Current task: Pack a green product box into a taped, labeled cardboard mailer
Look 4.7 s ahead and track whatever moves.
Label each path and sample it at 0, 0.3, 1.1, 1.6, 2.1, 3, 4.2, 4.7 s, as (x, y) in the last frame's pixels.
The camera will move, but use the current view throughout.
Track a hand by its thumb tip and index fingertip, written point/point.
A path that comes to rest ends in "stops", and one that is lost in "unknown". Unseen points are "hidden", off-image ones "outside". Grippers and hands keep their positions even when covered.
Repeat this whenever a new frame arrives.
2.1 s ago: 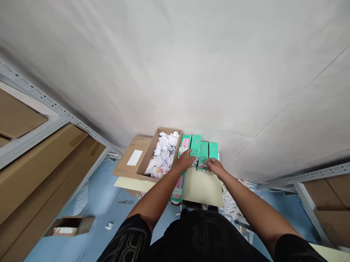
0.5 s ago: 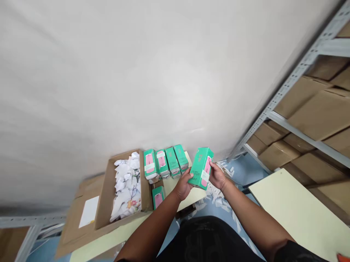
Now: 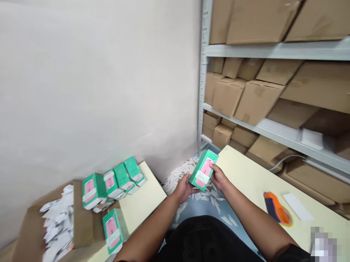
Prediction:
green product box: (203, 170) (249, 171) (249, 163) (256, 166) (260, 169) (256, 166) (257, 168) (259, 169)
left hand: (189, 171)/(198, 176) (223, 171)/(225, 177) (243, 167)/(244, 162) (250, 170)/(252, 166) (263, 177)/(257, 171) (253, 168)/(253, 165) (246, 167)/(249, 167) (255, 174)/(252, 167)
right hand: (208, 164)/(206, 163) (248, 169)/(249, 165) (245, 173)/(249, 166) (250, 177)/(255, 165) (250, 177)/(253, 168) (251, 174)/(259, 167) (260, 174)/(259, 169) (253, 178)/(261, 169)

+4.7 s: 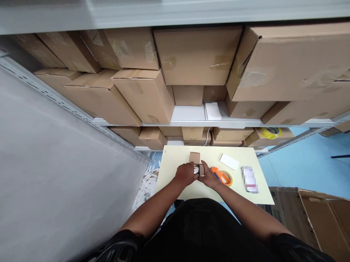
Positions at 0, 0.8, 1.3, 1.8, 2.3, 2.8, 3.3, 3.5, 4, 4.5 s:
green product box: (197, 170) (194, 173) (188, 174) (190, 174) (187, 185) stops
white bottle with metallic lid: (196, 170) (195, 166) (192, 164) (190, 161) (193, 161) (196, 154) (194, 156) (193, 160) (195, 163) (193, 160)
left hand: (197, 175)/(193, 167) (195, 173)/(192, 162) (192, 169)/(191, 161) (189, 158)/(186, 152) (189, 149)/(187, 145) (199, 171)/(189, 153) (196, 169)/(191, 155) (192, 166)/(192, 158) (191, 168)/(196, 163) (190, 167)/(196, 160)
right hand: (197, 178)/(200, 161) (197, 177)/(196, 164) (193, 176)/(192, 163) (194, 177)/(195, 160) (197, 164)/(192, 152) (194, 157)/(198, 148) (192, 153)/(196, 144) (197, 152)/(194, 147) stops

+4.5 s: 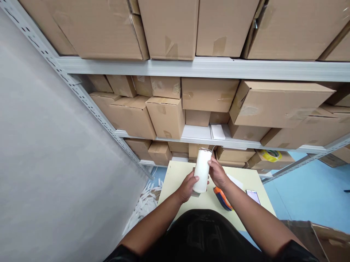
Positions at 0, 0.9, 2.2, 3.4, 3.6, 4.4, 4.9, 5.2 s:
green product box: (196, 194) (196, 194) (196, 183) (197, 186) stops
white bottle with metallic lid: (202, 171) (202, 162) (209, 159) (200, 185) (199, 187) (198, 188) hidden hidden
left hand: (199, 176)/(204, 172) (205, 175)/(198, 163) (192, 174)/(192, 169) (190, 184)/(191, 182) (190, 185)/(192, 182) (192, 186)/(190, 179) (192, 184)/(194, 175) (194, 183)/(194, 174)
right hand: (207, 160)/(202, 159) (202, 159)/(207, 155) (210, 155)/(213, 145) (204, 193)/(195, 181) (205, 193)/(195, 183) (210, 191)/(206, 183) (204, 195)/(199, 188) (204, 195)/(200, 188)

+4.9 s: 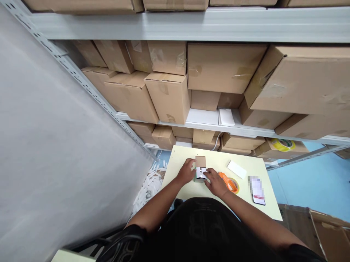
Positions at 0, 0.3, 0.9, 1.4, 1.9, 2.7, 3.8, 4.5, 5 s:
green product box: (200, 173) (200, 173) (201, 175) (201, 174) (201, 174) (187, 163) (183, 149) stops
left hand: (195, 169)/(197, 161) (197, 169)/(197, 161) (196, 180)/(200, 174) (196, 178)/(198, 174) (196, 182)/(199, 178) (184, 171)/(183, 161) (166, 180)/(166, 180) (184, 225)/(182, 220) outside
right hand: (206, 180)/(202, 174) (206, 180)/(202, 174) (206, 178)/(206, 177) (205, 175)/(208, 175) (206, 178)/(208, 176) (189, 173)/(189, 163) (194, 181)/(194, 178) (205, 196)/(203, 195) (180, 241)/(179, 236)

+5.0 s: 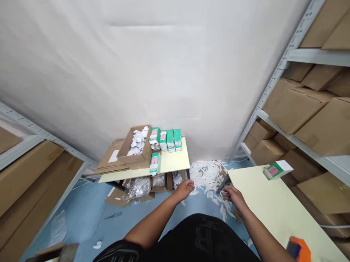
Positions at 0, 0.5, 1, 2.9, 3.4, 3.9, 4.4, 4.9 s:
brown cardboard mailer with white label: (113, 156) (113, 156) (113, 156) (113, 156) (114, 159) (111, 158) (94, 153) (77, 138)
left hand: (194, 187)/(194, 185) (158, 187)/(159, 184) (144, 177)/(145, 176) (97, 166)/(99, 164) (103, 164)/(105, 161) (100, 162)/(104, 159) (86, 153)/(90, 153) (51, 137)/(64, 135)
right hand: (225, 187)/(224, 188) (187, 180)/(188, 180) (166, 159)/(168, 161) (115, 152)/(122, 152) (119, 153)/(125, 154) unknown

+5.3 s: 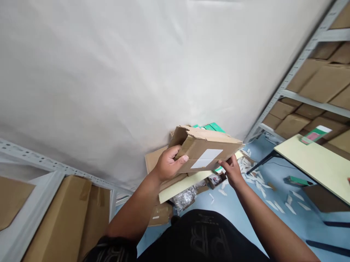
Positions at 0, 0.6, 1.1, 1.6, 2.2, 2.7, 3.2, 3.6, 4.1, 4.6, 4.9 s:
brown cardboard mailer with white label: (205, 150) (305, 164) (306, 148) (348, 156) outside (342, 147) (347, 150) (342, 150) stops
left hand: (187, 157)/(186, 155) (309, 156)/(301, 156) (324, 140)/(324, 144) (326, 127)/(321, 127) (339, 131)/(340, 129) unknown
right hand: (220, 160)/(223, 151) outside (331, 170)/(332, 167) outside outside outside outside outside outside outside outside

